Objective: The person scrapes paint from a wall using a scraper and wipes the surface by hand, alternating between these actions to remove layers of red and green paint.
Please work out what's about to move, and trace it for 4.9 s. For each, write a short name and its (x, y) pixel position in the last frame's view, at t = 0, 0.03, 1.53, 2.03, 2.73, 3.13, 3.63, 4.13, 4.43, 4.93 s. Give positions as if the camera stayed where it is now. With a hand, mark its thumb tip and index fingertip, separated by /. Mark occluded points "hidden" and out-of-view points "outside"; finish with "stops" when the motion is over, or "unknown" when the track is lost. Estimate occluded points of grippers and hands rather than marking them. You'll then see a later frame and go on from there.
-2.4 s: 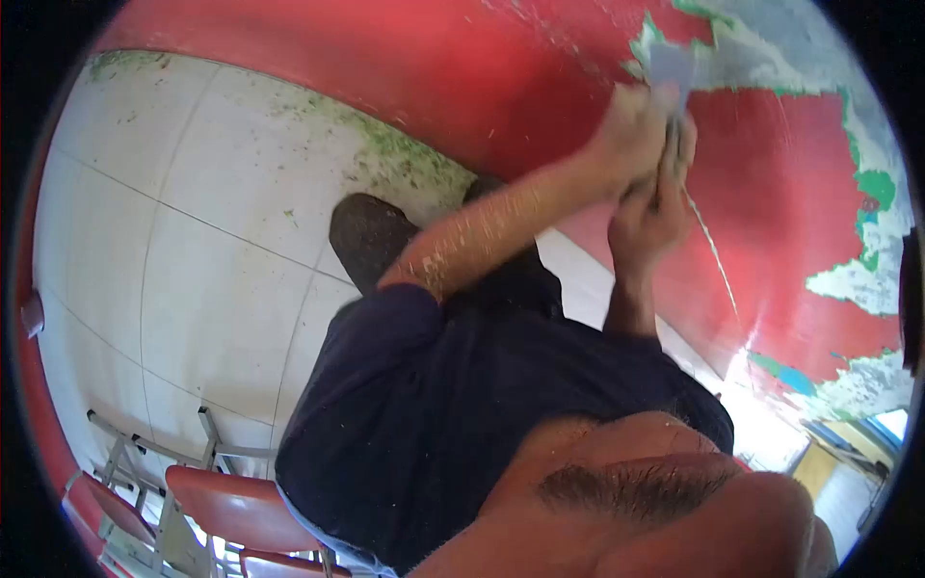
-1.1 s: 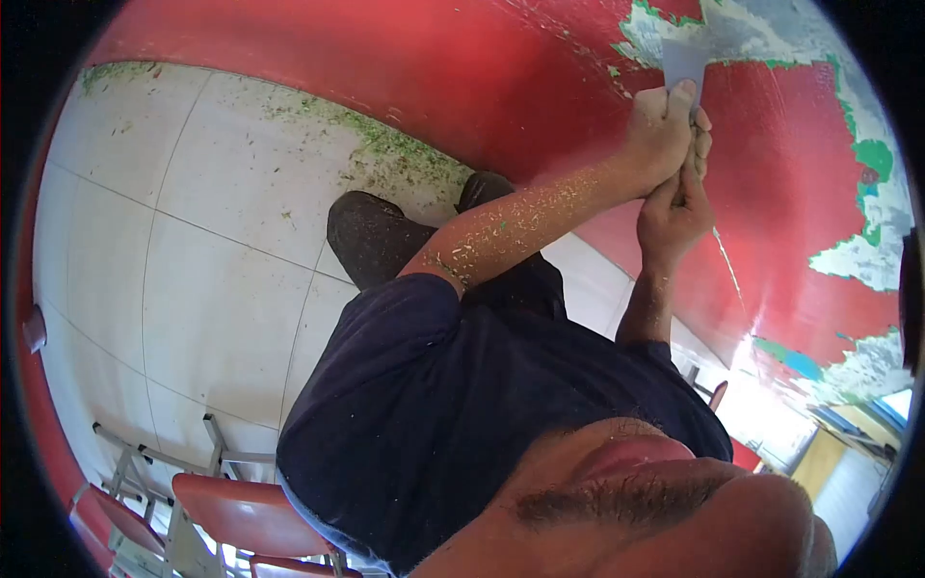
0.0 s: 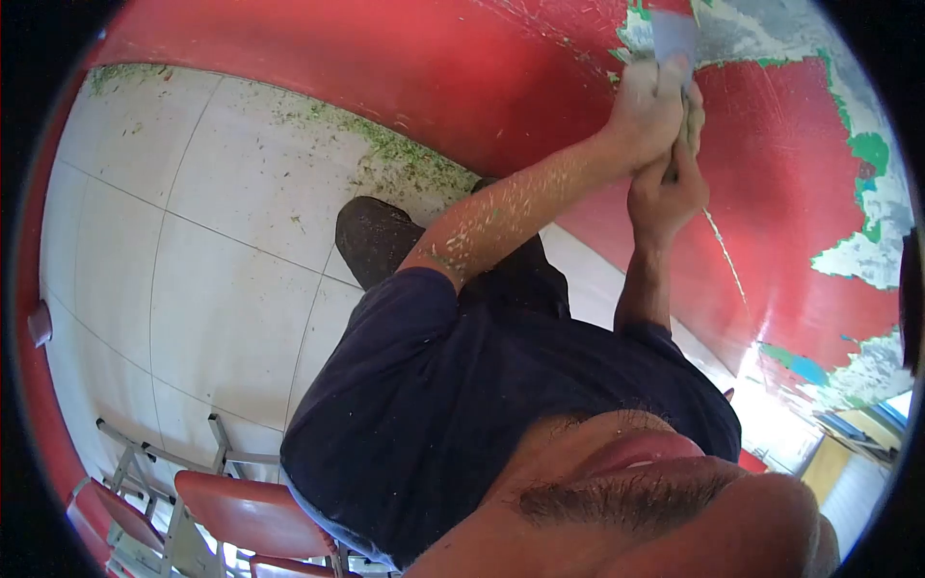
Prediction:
metal paint scraper with wooden handle: (678, 84) (679, 97) (676, 109) (729, 223) (753, 232) (760, 207) (707, 177) stops
left hand: (676, 55)/(690, 104) (676, 64)/(691, 112) (683, 81)/(692, 119) (647, 68)/(616, 9) (677, 116)/(692, 103) (583, 151)/(601, 135) (436, 224)/(423, 215) (433, 204)/(423, 205) (443, 211)/(432, 208) (445, 224)/(430, 219)
right hand: (666, 153)/(670, 119) (666, 153)/(672, 117) (670, 161)/(686, 125) (716, 241)/(733, 222) (739, 247)/(756, 234) (744, 217)/(762, 208) (702, 181)/(713, 174) (702, 184)/(711, 184) stops

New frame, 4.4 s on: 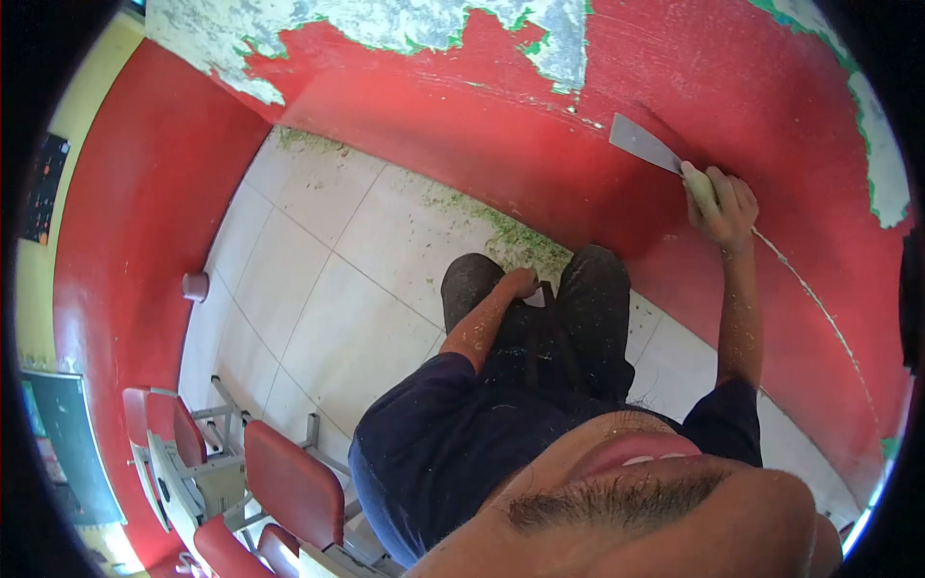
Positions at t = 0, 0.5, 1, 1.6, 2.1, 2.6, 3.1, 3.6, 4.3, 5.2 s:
metal paint scraper with wooden handle: (673, 165) (676, 162) (671, 157) (675, 149) (544, 124) (627, 177) (680, 174) (575, 106) (561, 95) (555, 91)
left hand: (538, 283)/(531, 281) (533, 291)/(523, 288) (480, 302)/(460, 279) (464, 270)/(457, 265) (503, 78)/(551, 84) (524, 61)/(487, 36) (490, 18)/(446, 7) (545, 61)/(593, 75) (551, 61)/(574, 79) (539, 53)/(571, 77)
right hand: (694, 176)/(689, 164) (689, 175)/(684, 160) (687, 169)/(682, 155) (682, 163)/(681, 145) (552, 157)/(554, 126) (635, 208)/(639, 174) (671, 203)/(680, 166) (580, 142)/(580, 130) (570, 137)/(569, 117) (562, 115)/(562, 105)

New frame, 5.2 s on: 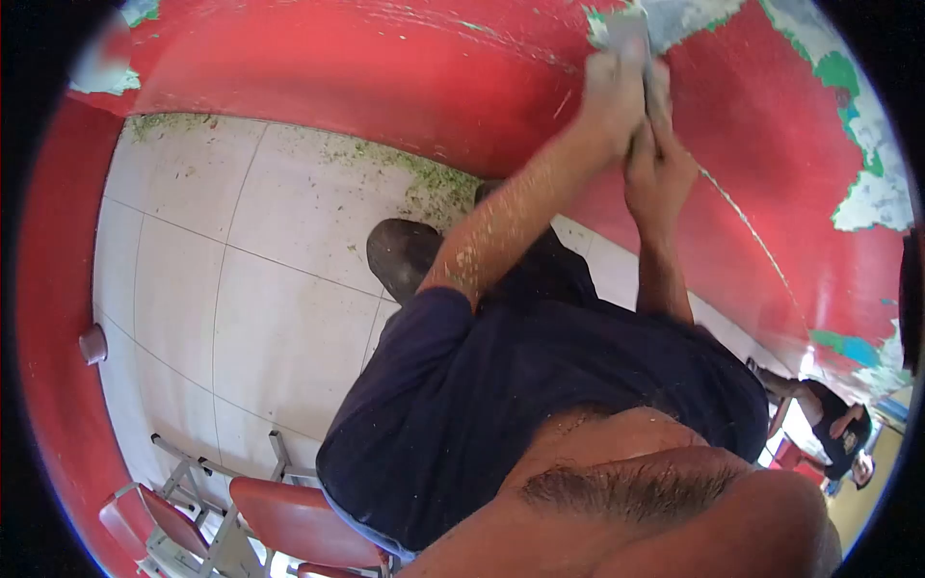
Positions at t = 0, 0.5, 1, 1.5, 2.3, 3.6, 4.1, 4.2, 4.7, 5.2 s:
metal paint scraper with wooden handle: (637, 82) (627, 81) (590, 74) (591, 78) (621, 88) (635, 61) (636, 72) (638, 82) (625, 78) (630, 83)
left hand: (629, 33)/(659, 74) (622, 62)/(641, 87) (577, 38)/(608, 72) (583, 43)/(612, 78) (611, 47)/(629, 80) (627, 21)/(643, 57) (632, 36)/(648, 72) (631, 38)/(647, 72) (612, 36)/(637, 72) (619, 43)/(641, 84)
right hand: (647, 114)/(638, 98) (623, 127)/(625, 106) (595, 110)/(595, 91) (599, 113)/(595, 95) (628, 127)/(625, 118) (638, 123)/(639, 101) (636, 125)/(636, 103) (634, 130)/(634, 108) (634, 125)/(631, 107) (639, 124)/(637, 105)

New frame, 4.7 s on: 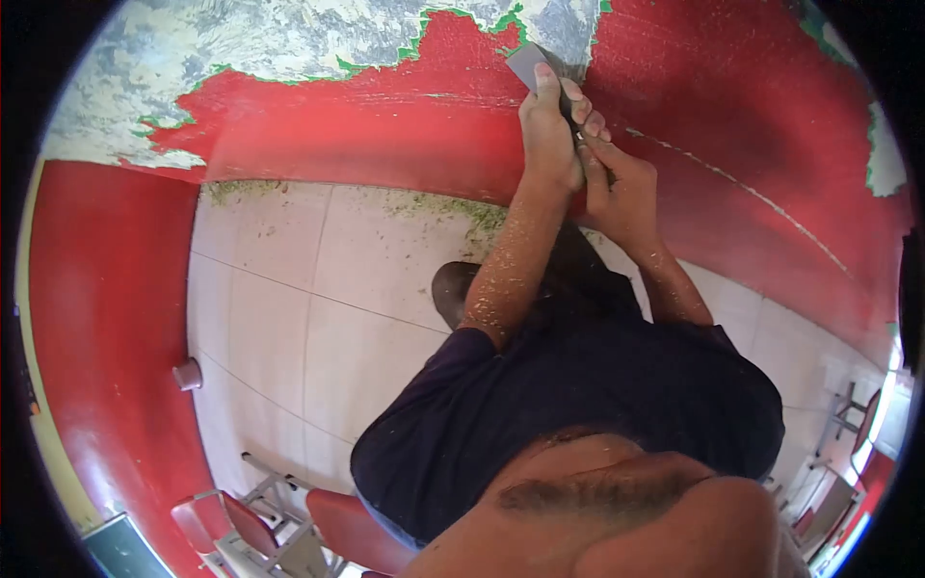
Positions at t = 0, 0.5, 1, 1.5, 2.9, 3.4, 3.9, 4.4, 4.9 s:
left hand: (531, 71)/(572, 98) (545, 73)/(582, 110) (531, 79)/(568, 105) (532, 78)/(569, 107) (547, 76)/(576, 100) (535, 57)/(569, 86) (551, 65)/(583, 100) (544, 64)/(579, 94) (537, 64)/(572, 94)

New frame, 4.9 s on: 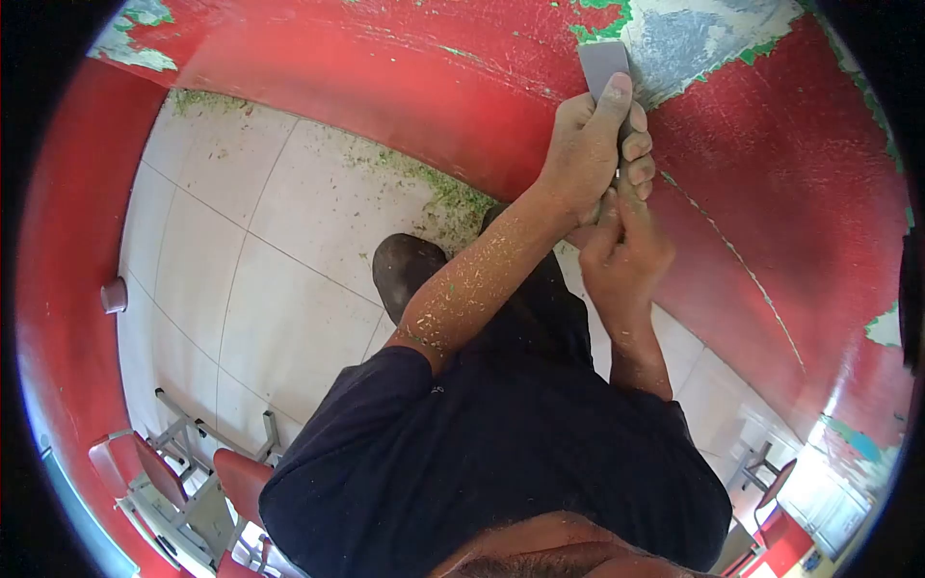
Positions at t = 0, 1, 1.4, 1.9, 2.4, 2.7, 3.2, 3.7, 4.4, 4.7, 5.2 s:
metal paint scraper with wooden handle: (616, 130) (628, 114) (655, 97) (653, 116) (665, 123) (667, 89) (660, 122) (669, 133) (660, 124) (656, 141) (673, 129)
left hand: (615, 71)/(637, 123) (624, 42)/(650, 100) (649, 49)/(670, 112) (651, 52)/(675, 121) (664, 43)/(686, 110) (668, 35)/(690, 100) (660, 32)/(683, 101) (679, 54)/(697, 119) (660, 34)/(687, 94) (656, 52)/(676, 113) (664, 53)/(690, 115)
right hand: (607, 204)/(610, 178) (626, 190)/(627, 156) (635, 194)/(640, 161) (633, 192)/(640, 160) (649, 192)/(655, 155) (652, 192)/(658, 154) (650, 189)/(653, 150) (665, 200)/(675, 147) (658, 178)/(662, 133) (660, 200)/(664, 161) (661, 209)/(664, 172)

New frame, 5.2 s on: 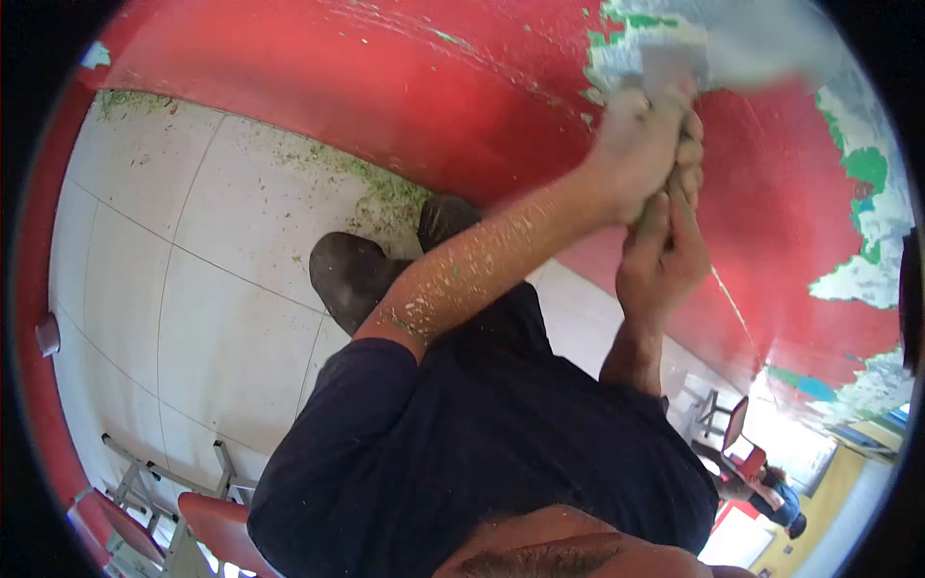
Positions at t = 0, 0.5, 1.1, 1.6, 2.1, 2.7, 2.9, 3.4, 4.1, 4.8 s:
metal paint scraper with wooden handle: (671, 133) (690, 130) (790, 228) (757, 248) (757, 256) (741, 262) (743, 257) (732, 255) (729, 249) (671, 192)
left hand: (676, 71)/(687, 124) (709, 76)/(711, 129) (681, 146)/(699, 92) (644, 158)/(674, 117) (610, 148)/(611, 100) (577, 94)/(533, 47) (571, 88)/(534, 50) (617, 144)/(588, 89) outside (640, 128)/(698, 161)
right hand: (652, 198)/(655, 166) (672, 192)/(670, 162) (767, 259)/(788, 218) (750, 275)/(766, 243) (748, 281)/(766, 246) (734, 288)/(754, 249) (733, 282)/(752, 240) (723, 283)/(743, 243) (714, 279)/(740, 241) (667, 234)/(678, 193)

